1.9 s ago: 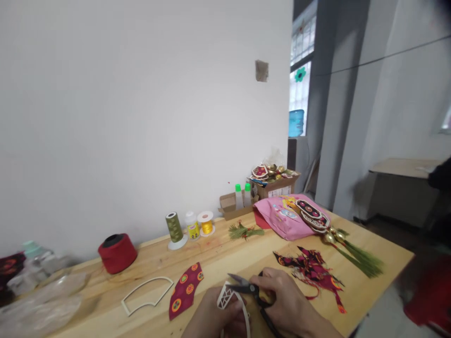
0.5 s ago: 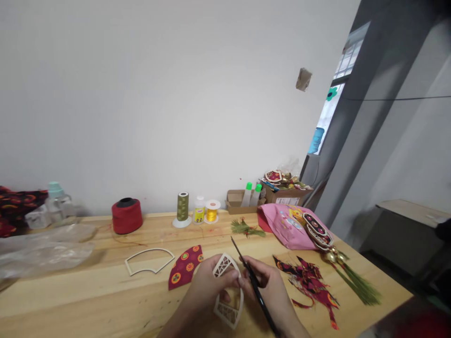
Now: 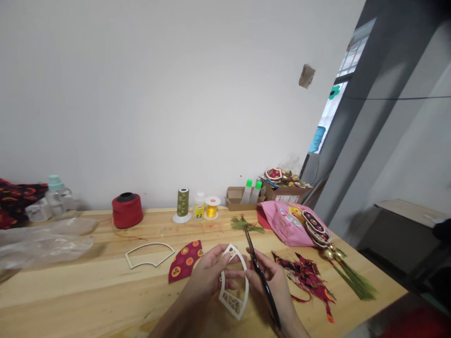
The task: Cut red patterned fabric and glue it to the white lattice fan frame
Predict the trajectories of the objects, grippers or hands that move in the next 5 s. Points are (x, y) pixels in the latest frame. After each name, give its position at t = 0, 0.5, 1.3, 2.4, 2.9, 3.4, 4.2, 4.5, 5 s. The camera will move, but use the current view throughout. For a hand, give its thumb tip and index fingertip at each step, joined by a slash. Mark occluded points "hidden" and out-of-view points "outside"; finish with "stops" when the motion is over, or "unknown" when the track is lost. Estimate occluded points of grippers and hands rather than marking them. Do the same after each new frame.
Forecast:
white lattice fan frame: (234, 282) (234, 269) (230, 271) (235, 278) (234, 281) (234, 279) (234, 281) (238, 249) (225, 250)
black scissors: (261, 277) (262, 270) (253, 262) (259, 266) (261, 268) (255, 273) (258, 268) (271, 257) (266, 263)
left hand: (235, 252)/(235, 250) (233, 254)/(235, 248) (231, 253)/(231, 246) (236, 260)/(235, 253) (236, 262)/(235, 255) (238, 261)/(236, 255) (239, 264)/(233, 254) (232, 251)/(230, 238) (234, 256)/(234, 247)
right hand: (241, 276)/(245, 251) (247, 264)/(248, 247) (254, 269)/(247, 251) (260, 276)/(251, 259) (262, 278)/(252, 259) (258, 281)/(248, 263) (251, 268)/(244, 253) (258, 249)/(261, 243) (264, 270)/(259, 254)

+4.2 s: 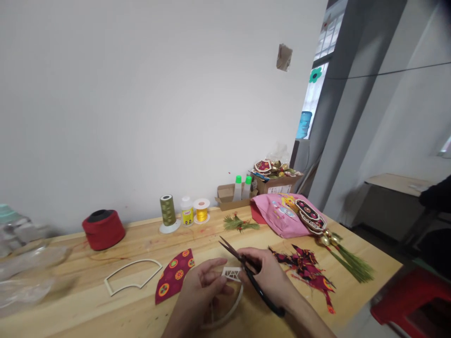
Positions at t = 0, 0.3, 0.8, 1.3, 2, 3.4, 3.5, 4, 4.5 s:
white lattice fan frame: (225, 293) (228, 255) (214, 259) (214, 266) (217, 272) (227, 290) (229, 292) (230, 296) (231, 281)
black scissors: (250, 273) (263, 259) (260, 265) (259, 275) (258, 280) (261, 269) (263, 270) (265, 266) (252, 266)
left hand: (229, 273)/(224, 260) (219, 261)/(219, 244) (223, 265)/(224, 253) (232, 278)/(232, 266) (235, 286)/(235, 270) (245, 307)/(248, 291) (246, 309)/(249, 289) (243, 328)/(247, 304) (240, 286)/(242, 282)
right hand: (243, 275)/(234, 259) (249, 253)/(253, 245) (259, 273)/(251, 257) (265, 282)/(252, 271) (268, 286)/(252, 277) (268, 278)/(254, 271) (268, 278)/(254, 272) (266, 270)/(254, 258) (248, 268)/(239, 256)

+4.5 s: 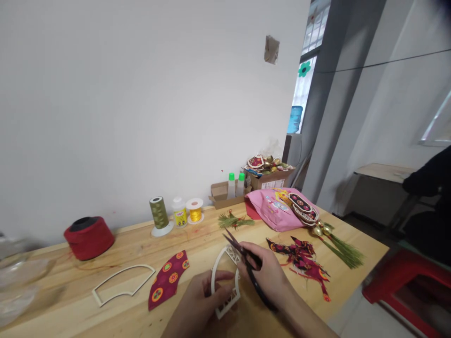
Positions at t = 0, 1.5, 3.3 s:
white lattice fan frame: (226, 281) (208, 259) (105, 258)
black scissors: (247, 264) (265, 264) (106, 304)
left hand: (235, 285)/(238, 280) (216, 265)/(215, 263) (103, 268)/(121, 252)
right hand: (243, 267)/(234, 255) (270, 267)/(258, 254) (236, 285)/(224, 257)

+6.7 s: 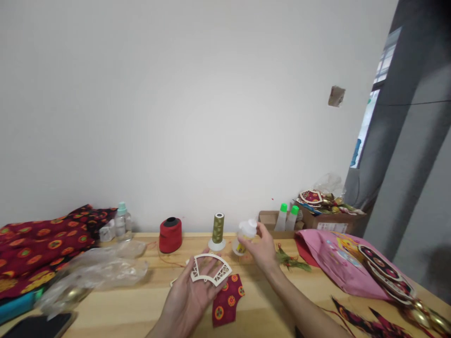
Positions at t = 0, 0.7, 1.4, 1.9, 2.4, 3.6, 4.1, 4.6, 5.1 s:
white lattice fan frame: (211, 269) (223, 283) (229, 283) (223, 289) (219, 295) (232, 282) (205, 258) (208, 260) (215, 271)
glue bottle with yellow label: (246, 238) (255, 263) (256, 261) (256, 261) (256, 261) (256, 261) (256, 261) (255, 265) (268, 238)
left hand: (203, 257)/(208, 248) (219, 270)/(208, 256) unknown
right hand: (241, 236)/(248, 225) (256, 263)/(264, 241) (231, 295)/(233, 268) (231, 297)/(231, 270) (229, 305)/(230, 274) (243, 293)/(249, 252) (267, 248)/(266, 241) (257, 276)/(251, 251) (273, 244)/(263, 238)

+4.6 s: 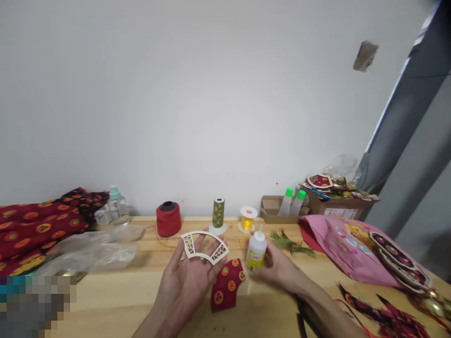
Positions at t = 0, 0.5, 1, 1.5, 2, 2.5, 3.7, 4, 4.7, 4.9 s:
white lattice fan frame: (205, 247) (212, 258) (211, 258) (217, 265) (224, 273) (221, 269) (219, 270) (212, 261) (222, 272) (221, 274)
glue bottle with yellow label: (256, 251) (272, 225) (279, 225) (261, 238) (263, 242) (266, 246) (271, 243) (258, 228) (255, 246) (251, 250)
left hand: (188, 239)/(206, 230) (195, 241)/(210, 240) (195, 242)/(221, 244) unknown
right hand: (258, 263)/(252, 237) (278, 233)/(267, 225) (282, 231)/(281, 224) (276, 233)/(259, 249) unknown

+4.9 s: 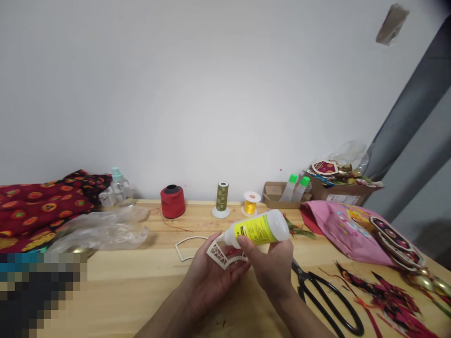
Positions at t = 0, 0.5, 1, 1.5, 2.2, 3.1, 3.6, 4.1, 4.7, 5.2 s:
white lattice fan frame: (226, 252) (221, 253) (219, 253) (217, 253) (215, 250) (217, 252) (222, 253) stops
glue bottle with yellow label: (256, 230) (252, 236) (249, 242) (250, 245) (246, 252) (251, 254) (253, 241) (245, 245) (247, 247) (250, 242)
right hand: (240, 235)/(259, 213) (233, 243)/(255, 216) (230, 247)/(243, 244) (228, 254)/(243, 241) (225, 259)/(241, 239) (228, 258)/(243, 229) (233, 249)/(249, 238) (224, 253)/(238, 243) (225, 250)/(240, 235) (230, 245)/(241, 232)

